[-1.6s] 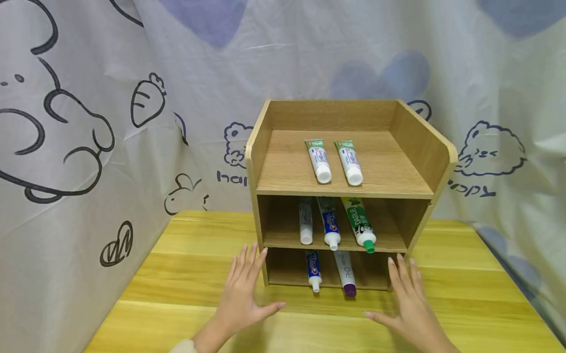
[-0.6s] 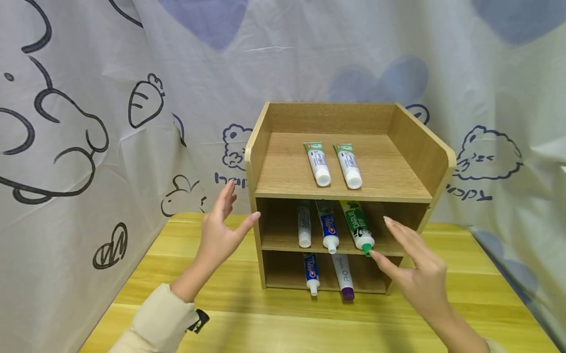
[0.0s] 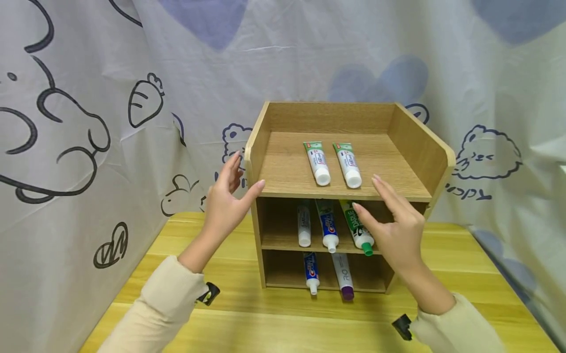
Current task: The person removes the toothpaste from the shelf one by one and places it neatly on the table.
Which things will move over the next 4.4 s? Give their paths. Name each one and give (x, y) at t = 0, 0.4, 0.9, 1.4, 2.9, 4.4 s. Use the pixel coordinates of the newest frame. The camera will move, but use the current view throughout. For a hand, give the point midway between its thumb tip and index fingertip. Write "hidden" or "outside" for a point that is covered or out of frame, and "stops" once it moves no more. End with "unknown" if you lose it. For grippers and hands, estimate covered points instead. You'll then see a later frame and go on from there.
white toothpaste tube with green end: (348, 164) (348, 164) (347, 163) (347, 163) (377, 149) (468, 150)
left hand: (251, 168) (256, 152) (257, 146) (254, 147) stops
right hand: (357, 190) (351, 173) (344, 170) (345, 171) (383, 155) (473, 162)

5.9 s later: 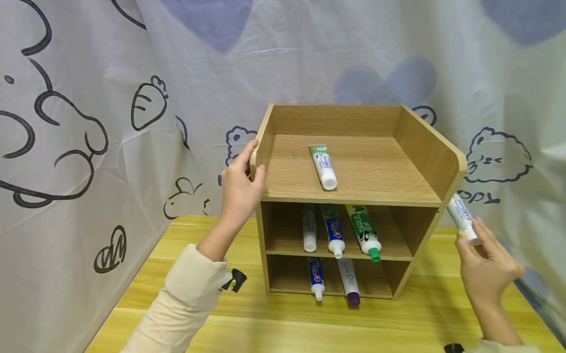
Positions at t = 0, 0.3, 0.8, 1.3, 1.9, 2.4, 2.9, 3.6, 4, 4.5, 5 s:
white toothpaste tube with green end: (461, 214) (457, 225) (446, 242) (436, 255) (429, 266) (422, 270) (418, 272) (414, 274) (415, 273) (416, 278) (416, 278)
right hand: (460, 223) (455, 234) (445, 249) (434, 261) (424, 267) (418, 270) (412, 270) (406, 269) (410, 268) (441, 249) (450, 234)

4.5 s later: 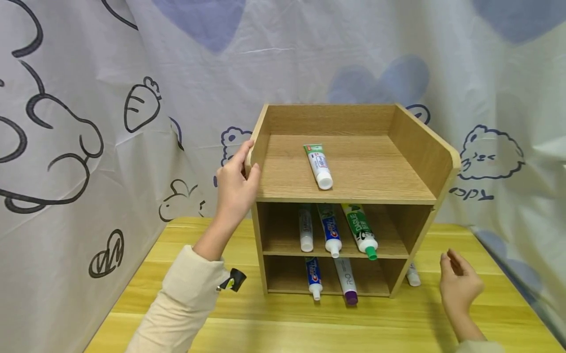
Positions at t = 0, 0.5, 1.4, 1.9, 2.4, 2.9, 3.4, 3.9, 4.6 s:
white toothpaste tube with green end: (319, 166) (319, 166) (319, 166) (319, 166) (319, 166) (319, 164) (318, 164) (321, 162) (339, 161)
right hand: (437, 247) (446, 232) (395, 194) (359, 175) (327, 168) (313, 168) (314, 170) (323, 170) (343, 164)

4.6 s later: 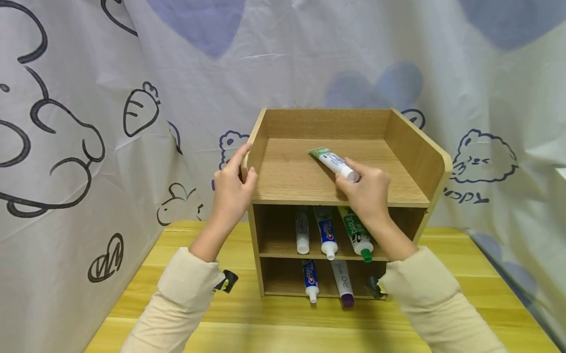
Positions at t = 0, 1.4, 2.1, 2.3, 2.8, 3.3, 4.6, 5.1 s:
white toothpaste tube with green end: (334, 164) (391, 129) (443, 132) (450, 136) (463, 144) (467, 161) (466, 209) (459, 227)
right hand: (338, 167) (398, 135) (448, 138) (455, 142) (467, 153) (470, 171) (465, 221) (460, 237)

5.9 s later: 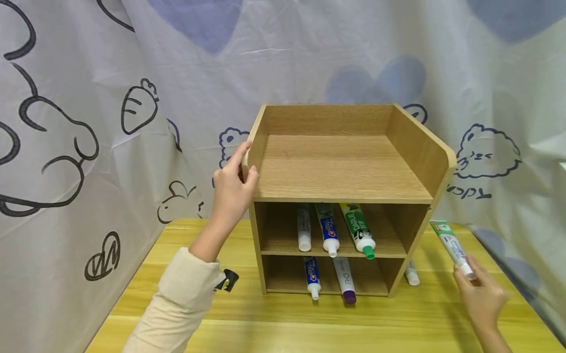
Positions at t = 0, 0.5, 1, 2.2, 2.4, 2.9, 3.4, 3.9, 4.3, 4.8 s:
white toothpaste tube with green end: (452, 247) (447, 259) (438, 263) (432, 260) stops
right hand: (453, 257) (448, 265) (438, 266) (429, 267) (425, 266) (425, 268) (445, 253) (445, 244) (442, 244) (438, 248)

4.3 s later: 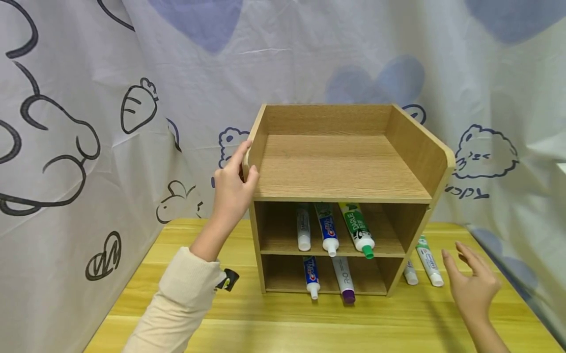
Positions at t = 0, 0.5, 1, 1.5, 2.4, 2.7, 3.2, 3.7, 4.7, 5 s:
right hand: (441, 244) (437, 248) (422, 251) (395, 247) (362, 237) (359, 237) (358, 236) (362, 240) (365, 241) (370, 244)

